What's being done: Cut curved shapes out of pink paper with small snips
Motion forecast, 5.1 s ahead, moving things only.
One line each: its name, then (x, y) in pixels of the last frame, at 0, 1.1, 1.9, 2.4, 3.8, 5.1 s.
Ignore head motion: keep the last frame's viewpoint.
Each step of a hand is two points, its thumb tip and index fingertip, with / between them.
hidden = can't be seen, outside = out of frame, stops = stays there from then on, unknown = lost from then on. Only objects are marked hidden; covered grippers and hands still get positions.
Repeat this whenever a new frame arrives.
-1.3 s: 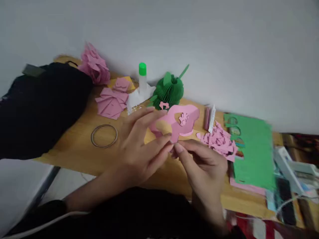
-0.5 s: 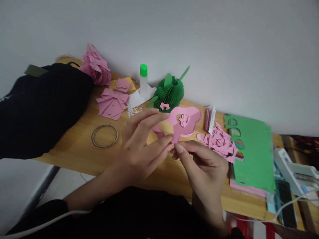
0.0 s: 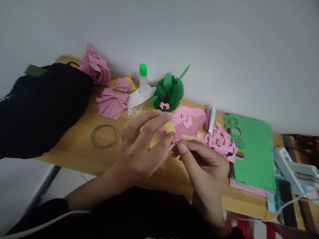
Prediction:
pink honeycomb paper ornament: (179, 124) (184, 127) (189, 128) (191, 129) (180, 124) (188, 130)
left hand: (168, 142)/(172, 138) (170, 145)/(177, 143) (171, 149)/(179, 143) (170, 146)/(178, 144) (129, 108)/(132, 109) (126, 133)/(126, 130)
right hand: (177, 147)/(175, 144) (180, 148)/(174, 152) (181, 149)/(174, 151) (182, 151)/(177, 151) (182, 132)/(178, 144) (192, 138)/(189, 145)

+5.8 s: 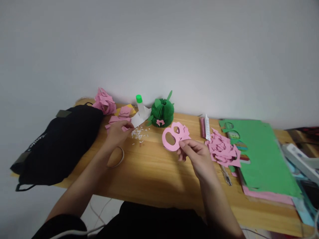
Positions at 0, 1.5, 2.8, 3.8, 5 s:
pink honeycomb paper ornament: (174, 137) (180, 133) (177, 125) (175, 130) (170, 130)
left hand: (132, 128)/(133, 129) (188, 134)/(179, 129) (180, 124)/(176, 124) (184, 137)/(183, 135) (178, 124)/(175, 131)
right hand: (178, 142)/(179, 152) (187, 136)/(188, 147) (177, 132)/(179, 137) (182, 142)/(180, 146) (177, 140)/(177, 145)

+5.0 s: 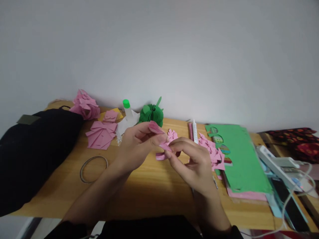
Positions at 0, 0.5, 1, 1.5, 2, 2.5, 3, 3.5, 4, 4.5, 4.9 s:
pink honeycomb paper ornament: (159, 141) (160, 141) (161, 143) (178, 132) (175, 133) (177, 140) (176, 141) (175, 136) (177, 142) (170, 186) (162, 193)
left hand: (167, 135)/(165, 142) (169, 135)/(164, 141) (165, 134)/(169, 137) (176, 148)/(175, 128) (173, 152)/(176, 132) (158, 148)/(169, 133) (156, 142)/(168, 132) (160, 132)/(169, 128) (176, 147)/(177, 142) (163, 189)/(165, 179) (161, 196)/(162, 193)
right hand: (166, 152)/(166, 156) (166, 152)/(168, 159) (169, 158)/(163, 153) (178, 152)/(178, 145) (189, 146)/(186, 142) (198, 150)/(186, 144) (200, 151)/(186, 149) (192, 146)/(181, 141) (182, 142)/(175, 134) (166, 185)/(162, 171) (157, 204)/(158, 185)

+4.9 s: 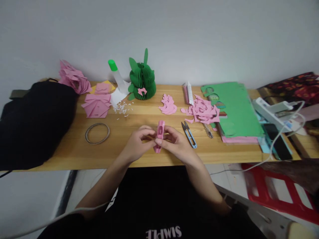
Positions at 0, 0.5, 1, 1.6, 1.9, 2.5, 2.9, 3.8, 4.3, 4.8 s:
pink honeycomb paper ornament: (159, 137) (160, 123) (163, 117) (167, 114) (167, 115) (166, 118) (166, 120) (171, 112) (172, 108) (167, 111)
left hand: (159, 141)/(160, 139) (159, 127)/(160, 123) (159, 120)/(159, 118) (158, 118)/(162, 116) (162, 122)/(162, 121) (169, 129)/(165, 106) (168, 133)/(167, 105) (185, 126)/(169, 107) (191, 117)/(163, 116) (181, 123)/(155, 99)
right hand: (155, 142)/(155, 132) (162, 128)/(159, 124) (168, 120)/(165, 116) (172, 115)/(170, 114) (173, 114)/(170, 112) (172, 116)/(168, 108) (172, 118)/(167, 108) unknown

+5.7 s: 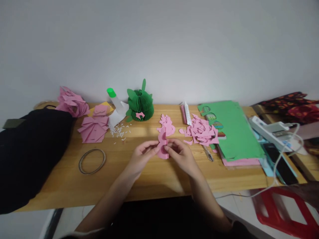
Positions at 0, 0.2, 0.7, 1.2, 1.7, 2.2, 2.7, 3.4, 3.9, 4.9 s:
pink honeycomb paper ornament: (163, 143) (164, 140) (159, 146) (175, 167) (244, 186) (182, 137) (171, 121) (170, 135) (177, 146) (176, 134)
left hand: (162, 148)/(160, 143) (162, 148)/(160, 142) (156, 158)/(153, 150) (160, 181)/(161, 155) unknown
right hand: (163, 147)/(162, 144) (164, 146)/(163, 143) (164, 153)/(160, 154) (177, 205)/(172, 171) (196, 181)/(199, 165) (188, 146)/(184, 135) (173, 145)/(172, 133) (195, 152)/(179, 139) (209, 168)/(185, 155) (198, 142)/(188, 154)

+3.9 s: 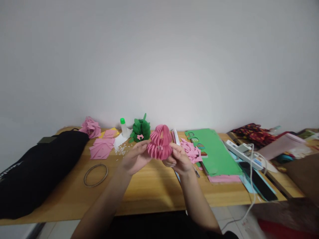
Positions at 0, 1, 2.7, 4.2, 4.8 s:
pink honeycomb paper ornament: (160, 143) (162, 141) (153, 147) (154, 147) (156, 150)
left hand: (148, 145)/(155, 144) (156, 139)/(158, 141) (146, 149)/(150, 144) stops
right hand: (174, 150)/(167, 153) (173, 144)/(172, 159) unknown

